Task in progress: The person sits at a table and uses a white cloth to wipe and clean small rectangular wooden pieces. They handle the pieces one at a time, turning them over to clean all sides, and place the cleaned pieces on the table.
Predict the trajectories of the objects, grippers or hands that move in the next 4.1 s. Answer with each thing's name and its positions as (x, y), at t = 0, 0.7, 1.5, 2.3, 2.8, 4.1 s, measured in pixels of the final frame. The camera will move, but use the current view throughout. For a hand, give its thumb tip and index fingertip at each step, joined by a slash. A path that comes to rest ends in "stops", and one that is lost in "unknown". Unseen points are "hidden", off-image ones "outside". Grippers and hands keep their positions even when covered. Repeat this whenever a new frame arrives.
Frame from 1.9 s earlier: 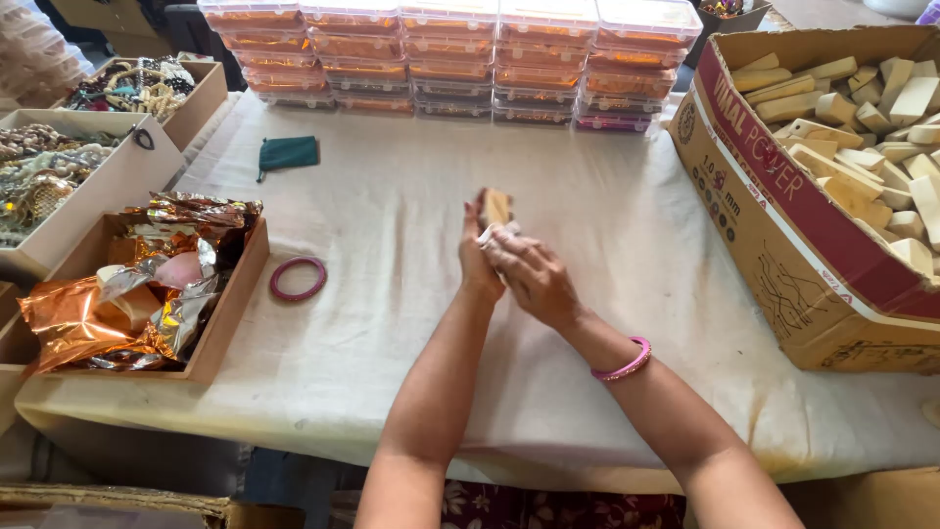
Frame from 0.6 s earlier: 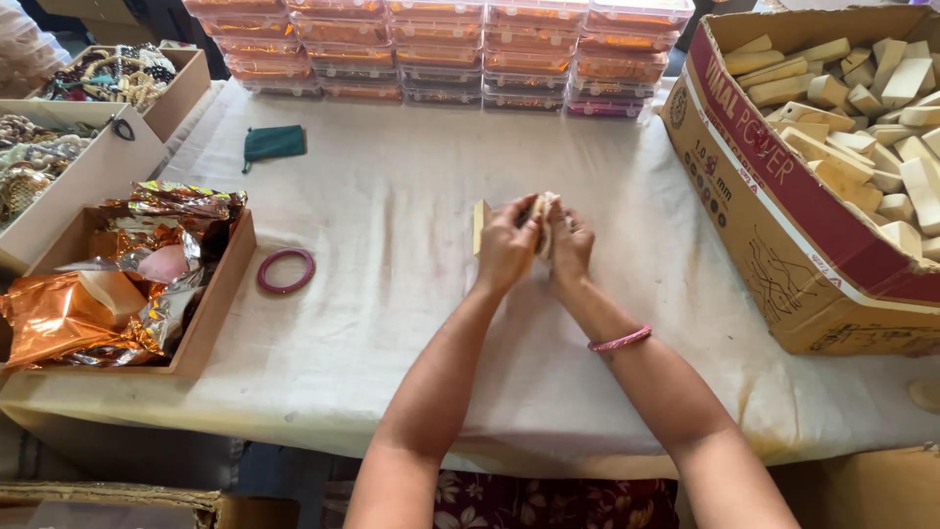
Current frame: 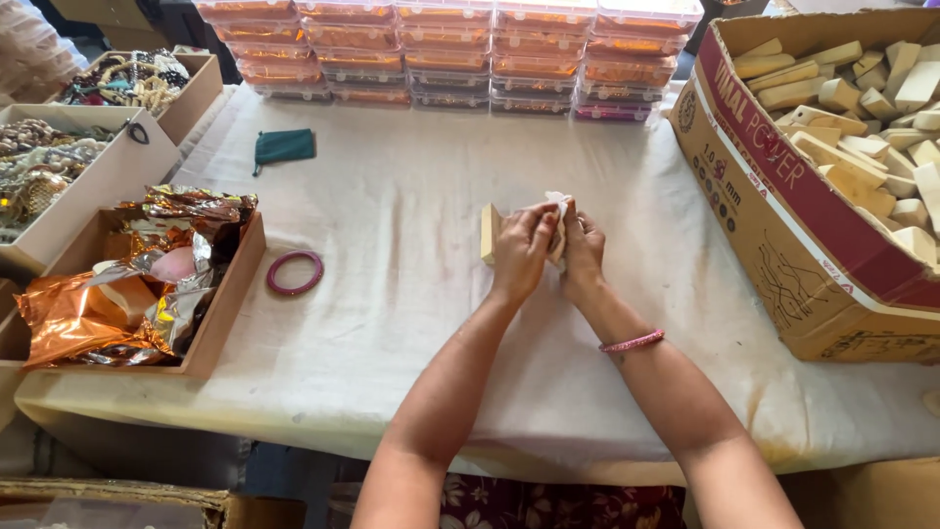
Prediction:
white cloth: (557, 223) (565, 222) (519, 221) (531, 216) (544, 216) (548, 241)
small wooden block: (489, 232) (488, 220) hidden (516, 249) (525, 237) (539, 207)
left hand: (543, 217)/(548, 205) (519, 250)/(498, 220) (485, 204)/(527, 197) (523, 216)/(533, 198) (514, 209)/(532, 198) (517, 212)/(524, 190)
right hand: (569, 207)/(552, 217) (541, 225)/(559, 206) (517, 238)/(519, 208) (535, 233)/(543, 194) (548, 227)/(537, 198) (531, 219)/(531, 228)

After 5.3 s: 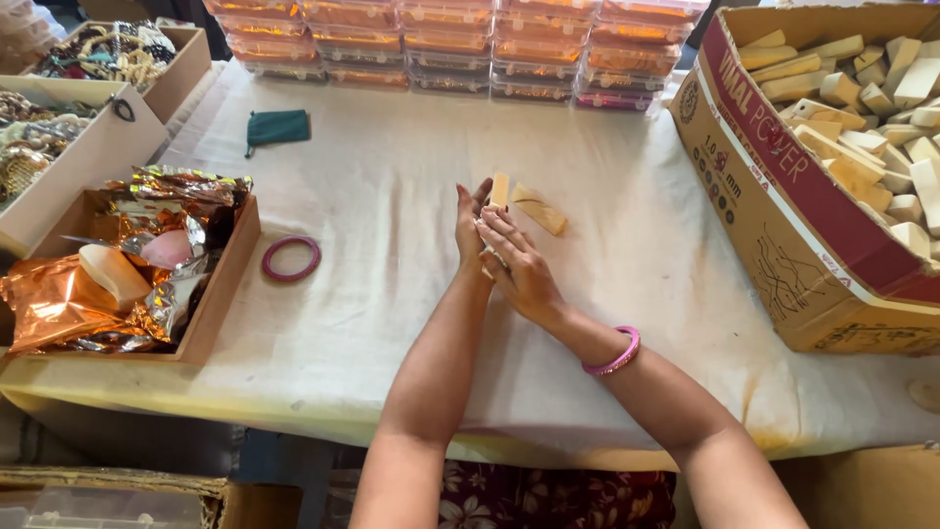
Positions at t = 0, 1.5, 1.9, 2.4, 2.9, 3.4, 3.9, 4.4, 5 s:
white cloth: (491, 253) (502, 236) (507, 210) (535, 251) (563, 200) (509, 223) (558, 223) (532, 233) (561, 192)
small wooden block: (539, 210) (539, 210) (539, 210) (539, 210) (539, 210) (539, 210) (531, 208) (506, 216) (522, 222)
small wooden block: (499, 197) (484, 210) (503, 192) (522, 217) (544, 248) (528, 239) (512, 230) (513, 238) (533, 239)
left hand: (458, 189)/(493, 182) (476, 197)/(471, 186) (492, 202)/(509, 187) (511, 209)/(518, 185) (545, 216)/(547, 212) (505, 202)/(532, 194) (500, 207)/(486, 199) (497, 217)/(490, 197) (528, 253)/(512, 220)
right hand: (484, 255)/(481, 222) (508, 246)/(492, 233) (514, 237)/(511, 207) (546, 212)/(535, 197) (574, 204)/(576, 185) (513, 233)/(505, 207) (543, 220)/(557, 201) (511, 248)/(525, 222) (564, 191)/(567, 176)

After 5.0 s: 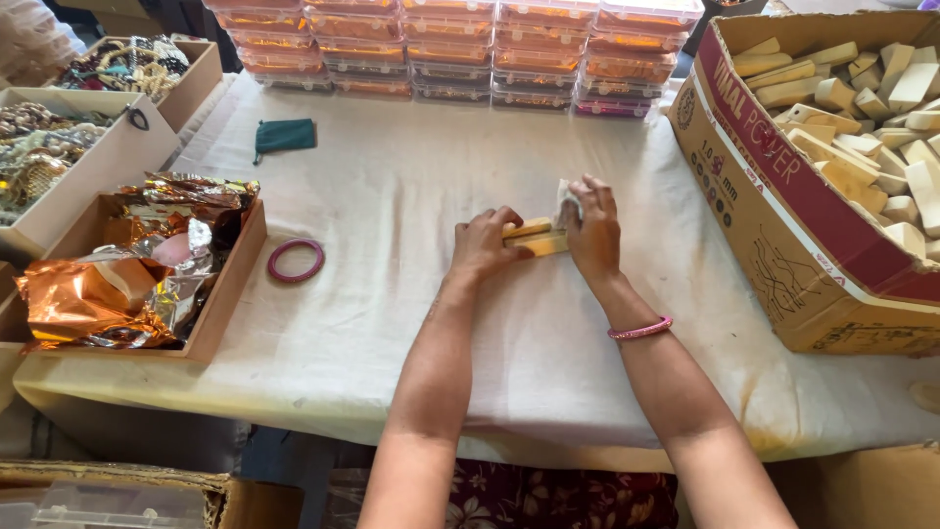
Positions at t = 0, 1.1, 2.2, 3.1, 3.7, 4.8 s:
white cloth: (567, 198) (566, 228) (559, 202) (543, 228) (558, 219) (547, 207)
left hand: (533, 259)/(517, 226) (530, 260)/(516, 212) (538, 264)/(509, 206) (535, 254)/(498, 189) (526, 258)/(507, 188) (529, 252)/(496, 188)
right hand: (571, 198)/(573, 182) (549, 241)/(562, 221) (553, 203)/(559, 195) (549, 225)/(556, 216) (569, 222)/(572, 216) (563, 228)/(557, 231)

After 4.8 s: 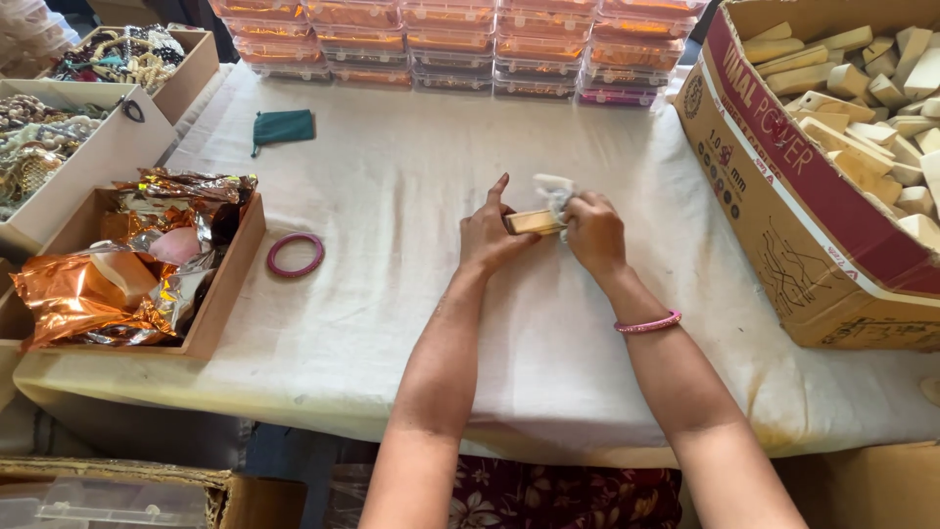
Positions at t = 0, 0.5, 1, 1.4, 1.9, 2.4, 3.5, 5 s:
white cloth: (555, 195) (531, 171) (495, 189) (522, 164) (553, 194) (502, 239) (517, 218) (496, 206)
small wooden block: (532, 217) hidden hidden hidden (536, 237) (516, 193) (523, 187) (517, 184)
small wooden block: (533, 225) hidden hidden hidden (529, 240) (501, 193) (514, 187) (509, 182)
left hand: (537, 241)/(503, 176) (496, 190)/(517, 182) (473, 188)/(505, 171) (499, 191)/(521, 179) (526, 203)/(544, 194) (481, 182)/(505, 173) (516, 196)/(517, 181) (489, 199)/(505, 190)
right hand: (571, 217)/(566, 219) (512, 238)/(509, 202) (491, 276)/(489, 234) (504, 254)/(516, 195) (553, 221)/(546, 211) (510, 260)/(498, 251) (539, 227)/(528, 211) (509, 255)/(496, 229)

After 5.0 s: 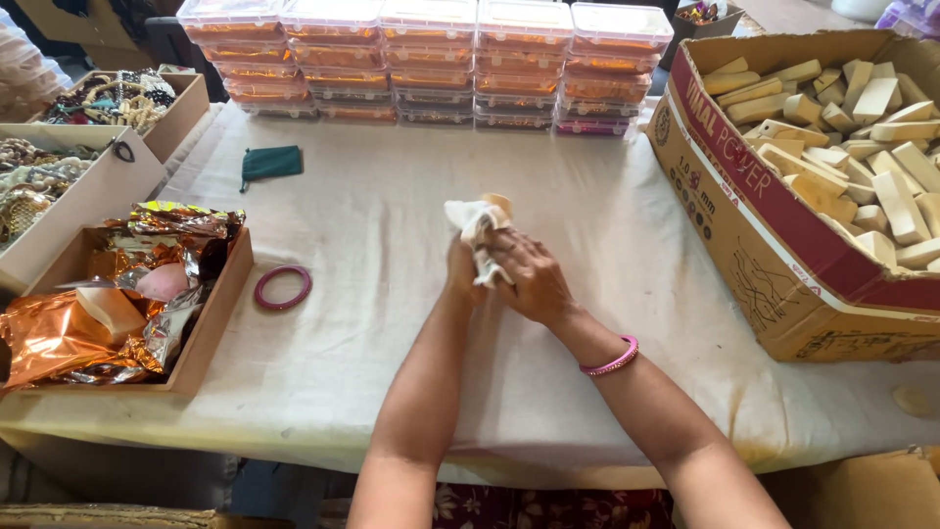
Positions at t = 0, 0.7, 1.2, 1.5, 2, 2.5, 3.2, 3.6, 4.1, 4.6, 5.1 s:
white cloth: (479, 229) (501, 265) (468, 231) (526, 209) (526, 229) (549, 187) (544, 217) (489, 264) (501, 217) (506, 219) (515, 215)
small wooden block: (499, 207) (502, 227) (523, 229) (538, 230) (503, 238) (530, 244) (530, 240) (457, 223) (479, 237) (503, 253) (507, 251)
small wooden block: (492, 206) (491, 228) (516, 229) (534, 230) (502, 243) (521, 245) (523, 242) (449, 225) (473, 240) (497, 256) (502, 252)
left hand: (473, 222)/(489, 214) (473, 221)/(484, 211) (448, 217)/(472, 211) (525, 235)/(529, 214) (515, 257)/(488, 228) (512, 222)/(525, 214) (525, 223)/(534, 209) (429, 210)/(435, 198) (488, 219)/(506, 215) (484, 215)/(501, 204) (495, 218)/(511, 205)
right hand: (494, 276)/(480, 251) (503, 279)/(499, 266) (495, 288)/(467, 267) (566, 229)/(554, 204) (535, 243)/(532, 230) (548, 231)/(543, 211) (558, 216)/(555, 192) (488, 291)/(486, 274) (505, 247)/(498, 223) (527, 242)/(518, 202) (533, 236)/(522, 201)

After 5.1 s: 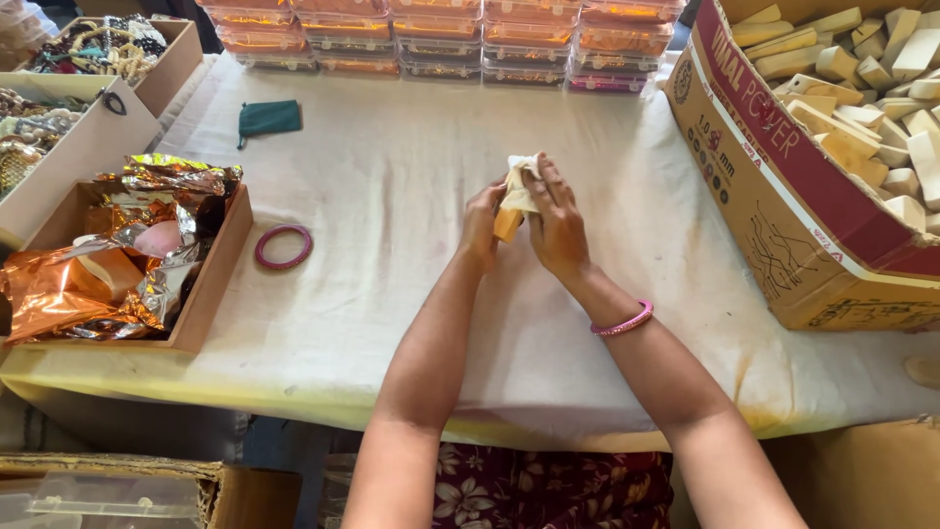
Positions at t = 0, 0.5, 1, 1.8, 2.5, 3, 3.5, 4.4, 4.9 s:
white cloth: (520, 182) (517, 184) (546, 175) (557, 183) (529, 160) (497, 180) (477, 202) (512, 194) (506, 195)
small wooden block: (511, 220) (507, 221) (521, 215) (546, 198) (508, 211) (498, 160) (481, 166) hidden hidden
small wooden block: (505, 222) (501, 223) (515, 219) (543, 202) (501, 213) (491, 160) (471, 167) hidden hidden
left hand: (499, 186)/(516, 173) (496, 185)/(512, 169) (525, 190)/(530, 175) (539, 204)/(544, 182) (496, 183)/(509, 166) (472, 181)/(485, 158) (456, 173)/(488, 176) (499, 219)/(484, 158) (498, 212)/(489, 157)
right hand: (538, 205)/(528, 167) (528, 207)/(523, 172) (540, 184)/(551, 158) (567, 180)/(554, 185) (516, 205)/(510, 177) (493, 230)/(485, 211) (484, 241)/(470, 227) (512, 224)/(500, 216) (507, 223)/(496, 212)

